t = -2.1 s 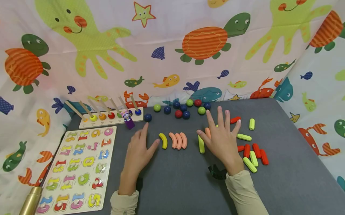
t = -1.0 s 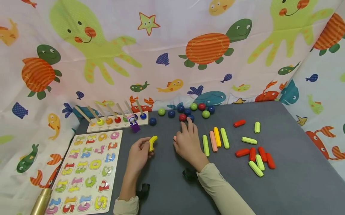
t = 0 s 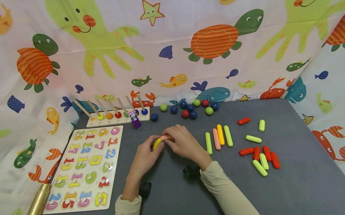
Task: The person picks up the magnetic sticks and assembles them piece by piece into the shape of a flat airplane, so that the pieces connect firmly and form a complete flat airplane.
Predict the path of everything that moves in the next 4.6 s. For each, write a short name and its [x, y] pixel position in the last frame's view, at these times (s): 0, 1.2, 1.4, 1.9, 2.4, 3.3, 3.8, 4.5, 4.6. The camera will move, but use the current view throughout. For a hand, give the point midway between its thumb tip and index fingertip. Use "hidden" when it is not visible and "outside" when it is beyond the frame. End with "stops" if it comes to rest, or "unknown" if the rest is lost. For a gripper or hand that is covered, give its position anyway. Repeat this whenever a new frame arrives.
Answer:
yellow curved magnetic stick: [156, 143] [145, 162] [145, 162] [143, 162] [143, 163] [147, 166] [147, 165] stops
pink curved magnetic stick: [165, 137] [147, 141] [146, 141] [145, 141] [144, 142] [149, 144] stops
short red magnetic stick: [244, 121] [244, 121] [244, 121] [244, 121] [240, 122] [161, 142] stops
short red magnetic stick: [246, 152] [246, 152] [246, 152] [246, 152] [246, 152] [246, 152] [246, 152] [240, 150] [239, 151]
left hand: [164, 141] [149, 145] [148, 144] [147, 146] [147, 144] [152, 147] [152, 148] [149, 155] [149, 157]
right hand: [165, 138] [183, 116] [183, 116] [197, 117] [240, 122] [165, 140] [185, 138] [242, 153] [239, 153]

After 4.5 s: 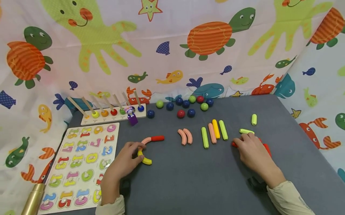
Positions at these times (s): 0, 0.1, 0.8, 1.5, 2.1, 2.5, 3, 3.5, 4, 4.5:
short red magnetic stick: [157, 139] [157, 139] [157, 139] [157, 139] [157, 139] [157, 139] [155, 141] [153, 142] [150, 137] [152, 137]
short red magnetic stick: [235, 144] [234, 145] [162, 156] [162, 155] [164, 160] [163, 155] [155, 158] stops
left hand: [147, 151] [148, 153] [151, 160] [156, 158] [154, 159] [154, 159] [150, 161] [151, 152] [145, 146] [156, 142]
right hand: [237, 146] [234, 146] [163, 156] [163, 154] [164, 159] [162, 156] [161, 152] [176, 115] [175, 115] [180, 112]

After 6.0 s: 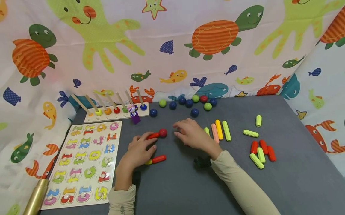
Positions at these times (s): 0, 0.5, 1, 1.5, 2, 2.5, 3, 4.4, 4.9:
red magnetic ball: [203, 99] [203, 99] [203, 99] [203, 98] [192, 109] [168, 154] [170, 161] stops
short lime green magnetic stick: [251, 134] [251, 134] [251, 134] [251, 134] [251, 134] [251, 134] [251, 134] [249, 134] [199, 127]
left hand: [158, 142] [159, 143] [162, 156] [162, 160] [162, 160] [162, 159] [163, 160] [164, 144] [160, 138]
right hand: [176, 130] [234, 137] [212, 105] [203, 99] [193, 108] [169, 153] [179, 138] [245, 133] [199, 121]

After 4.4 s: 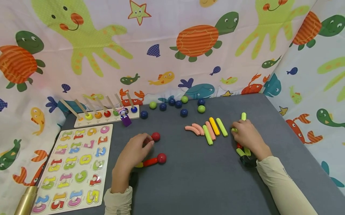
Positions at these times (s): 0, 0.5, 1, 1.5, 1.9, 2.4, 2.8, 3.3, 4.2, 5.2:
short lime green magnetic stick: [234, 130] [188, 126] [159, 129] [160, 129] [160, 129] [160, 129] [160, 129] [160, 129] [161, 130] [158, 130]
short lime green magnetic stick: [240, 153] [240, 153] [240, 153] [240, 153] [238, 154] [235, 154] [183, 173] [166, 172] [168, 174] [168, 174]
dark blue magnetic ball: [184, 112] [184, 112] [184, 112] [184, 112] [184, 112] [184, 112] [184, 112] [184, 112] [184, 116] [156, 120]
left hand: [155, 143] [151, 138] [153, 139] [154, 139] [154, 140] [161, 157] [163, 160] [162, 159] [167, 133] [164, 134]
right hand: [231, 130] [188, 120] [160, 123] [171, 131] [218, 144] [231, 157] [182, 169] [168, 171] [179, 117] [157, 119]

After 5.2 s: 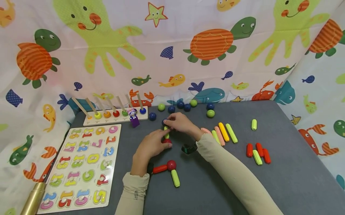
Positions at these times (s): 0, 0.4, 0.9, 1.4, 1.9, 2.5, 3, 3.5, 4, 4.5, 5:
pink curved magnetic stick: [202, 133] [202, 133] [202, 133] [200, 133] [182, 121] [176, 121] stops
dark blue magnetic ball: [187, 107] [187, 107] [187, 107] [187, 107] [187, 107] [187, 107] [187, 107] [188, 108] [187, 117] [183, 119] [185, 124]
right hand: [166, 122] [178, 121] [238, 139] [206, 136] [186, 123] [185, 119] [217, 125] [191, 110] [185, 119] [180, 121] [189, 120]

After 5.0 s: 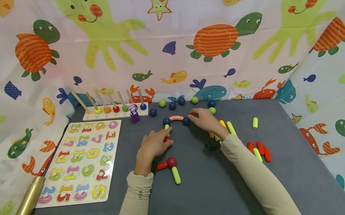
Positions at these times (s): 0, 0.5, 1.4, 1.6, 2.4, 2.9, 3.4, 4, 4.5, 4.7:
dark blue magnetic ball: [186, 121] [186, 120] [186, 120] [186, 120] [186, 120] [186, 120] [186, 117] [182, 114] stops
long lime green magnetic stick: [217, 138] [217, 138] [199, 132] [191, 133] [188, 131] [188, 131] [187, 128] [186, 124] stops
green magnetic ball: [212, 110] [212, 110] [212, 110] [212, 110] [209, 111] [199, 132] [189, 142] [190, 136] stops
right hand: [190, 117] [217, 126] [204, 138] [194, 139] [207, 111] [195, 132] [185, 142] [185, 138] [188, 137] [193, 136]

